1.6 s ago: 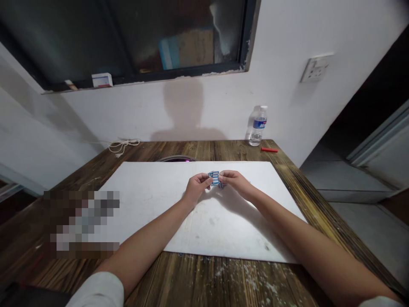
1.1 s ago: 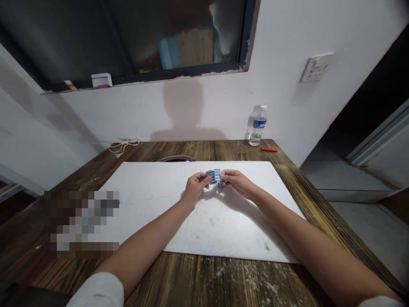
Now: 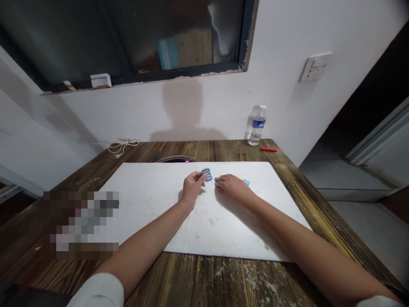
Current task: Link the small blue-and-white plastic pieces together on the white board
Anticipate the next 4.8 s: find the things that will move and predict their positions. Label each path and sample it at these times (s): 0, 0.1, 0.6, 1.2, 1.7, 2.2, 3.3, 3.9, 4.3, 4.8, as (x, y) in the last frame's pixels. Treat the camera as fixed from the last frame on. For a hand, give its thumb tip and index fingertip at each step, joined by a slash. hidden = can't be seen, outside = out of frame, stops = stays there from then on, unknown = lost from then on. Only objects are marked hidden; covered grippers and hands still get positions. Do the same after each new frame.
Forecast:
right hand: (218, 187)/(216, 191) (221, 186)/(221, 191) (214, 180)/(213, 179) (211, 178)/(215, 182) (215, 176)/(216, 179) (216, 178)/(215, 181) (217, 183)/(217, 184) (213, 179)/(219, 182) (215, 178)/(219, 183) (216, 184)/(219, 184)

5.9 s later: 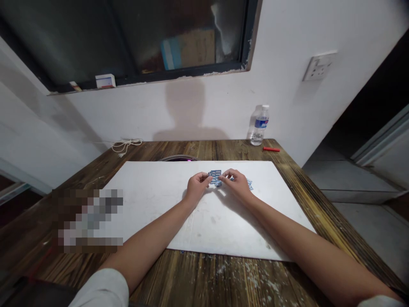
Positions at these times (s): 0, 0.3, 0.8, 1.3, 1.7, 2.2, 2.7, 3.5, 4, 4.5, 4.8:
stack of small blue-and-white pieces: (215, 177) (207, 173) (215, 176) (216, 177) (214, 178) (209, 174) (214, 177) (209, 174) (215, 176) (214, 177) (204, 172)
left hand: (214, 177)/(210, 179) (208, 173)/(205, 176) (215, 179)/(212, 181) (215, 178)/(212, 180) (214, 178)/(211, 180) (209, 174)/(207, 176) (213, 177)/(210, 179) (210, 174)/(206, 177) (215, 178)/(211, 181) (214, 177)/(210, 180) (205, 171)/(203, 174)
right hand: (220, 176)/(222, 180) (220, 183)/(223, 184) (215, 178)/(220, 180) (220, 176)/(223, 181) (218, 177)/(220, 183) (218, 180)/(222, 181) (219, 178)/(220, 181) (216, 187)/(211, 190) (216, 179)/(218, 181) (219, 177)/(220, 181) (217, 182)/(219, 185)

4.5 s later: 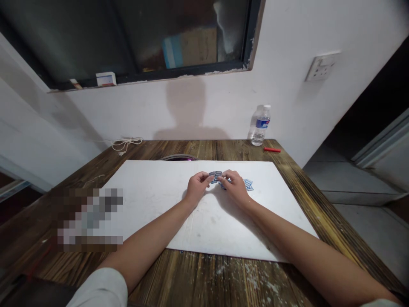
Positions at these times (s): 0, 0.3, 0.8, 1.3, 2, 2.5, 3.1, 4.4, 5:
stack of small blue-and-white pieces: (214, 177) (205, 172) (213, 176) (215, 176) (209, 173) (216, 177) stops
left hand: (215, 176)/(211, 180) (205, 171)/(203, 174) (214, 177)/(210, 180) (214, 177)/(210, 180) (208, 173)/(206, 176) (216, 177)/(212, 181) (214, 176)/(211, 179) stops

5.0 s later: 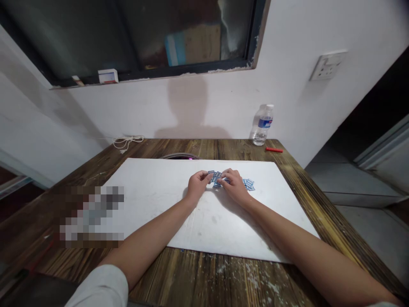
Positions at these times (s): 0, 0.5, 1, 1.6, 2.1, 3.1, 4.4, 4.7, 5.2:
stack of small blue-and-white pieces: (214, 176) (210, 174) (215, 176) (207, 173) (207, 175) (209, 176) (221, 184) (220, 187) (218, 188)
bunch of small blue-and-white pieces: (249, 185) (249, 185) (249, 185) (249, 185) (249, 185) (249, 185) (230, 182) (228, 184) (225, 182)
left hand: (214, 174)/(211, 178) (210, 172)/(208, 176) (215, 176)/(211, 180) (209, 171)/(205, 176) (211, 174)/(204, 176) (209, 174)/(213, 173) (222, 193)/(226, 186) (221, 191)/(221, 189) (220, 189)/(221, 189)
right hand: (218, 178)/(219, 181) (220, 180)/(221, 184) (218, 178)/(219, 178) (216, 184)/(216, 179) (215, 188)/(211, 189) (224, 172)/(225, 184) (229, 189)/(229, 182) (227, 190)/(228, 185) (229, 186)/(229, 186)

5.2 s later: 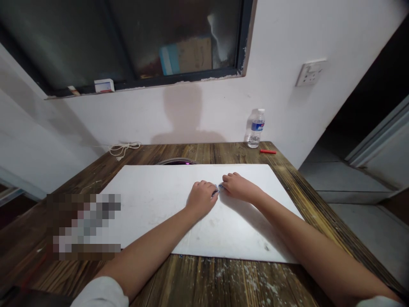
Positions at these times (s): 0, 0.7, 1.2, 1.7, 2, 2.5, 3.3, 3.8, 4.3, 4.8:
stack of small blue-and-white pieces: (215, 192) (213, 189) (213, 189) (217, 194) (218, 196) (220, 197) (220, 197) (220, 197) (222, 196) (224, 197)
bunch of small blue-and-white pieces: (222, 186) (229, 185) (233, 185) (232, 186) (229, 192) (230, 186) (230, 187) (230, 188) (234, 187) (238, 186)
left hand: (217, 192)/(218, 193) (213, 187)/(216, 182) (211, 188)/(212, 184) (218, 195)/(218, 192) (219, 196)/(219, 193) (209, 187)/(215, 184) (209, 189)/(208, 183) (205, 179)/(206, 184) (219, 192)/(221, 192) (214, 187)/(219, 184)
right hand: (226, 189)/(226, 189) (220, 185)/(217, 178) (236, 191)/(232, 181) (236, 193)/(229, 185) (233, 195)/(229, 191) (231, 186)/(227, 179) (232, 192)/(230, 187) (232, 186)/(229, 186) (231, 184)/(231, 185) (228, 190)/(224, 189)

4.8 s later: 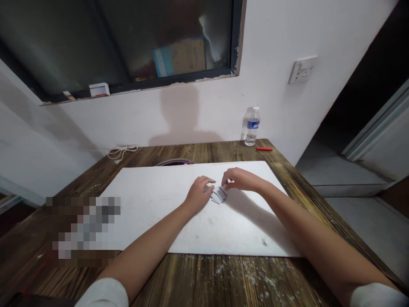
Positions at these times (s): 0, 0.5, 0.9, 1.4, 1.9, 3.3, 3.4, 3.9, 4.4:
left hand: (212, 186)/(217, 183) (221, 200)/(227, 198) (221, 200)/(227, 198) (221, 201)/(226, 198) (221, 201)/(226, 198) (214, 185)/(212, 187) (214, 187)/(212, 190) (215, 192)/(216, 188) (213, 189)/(215, 187)
right hand: (226, 188)/(222, 188) (246, 191)/(241, 183) (245, 189)/(244, 186) (244, 187)/(237, 180) (243, 177)/(234, 174) (216, 185)/(217, 176) (218, 179)/(221, 176) (229, 193)/(227, 185) (230, 190)/(227, 182)

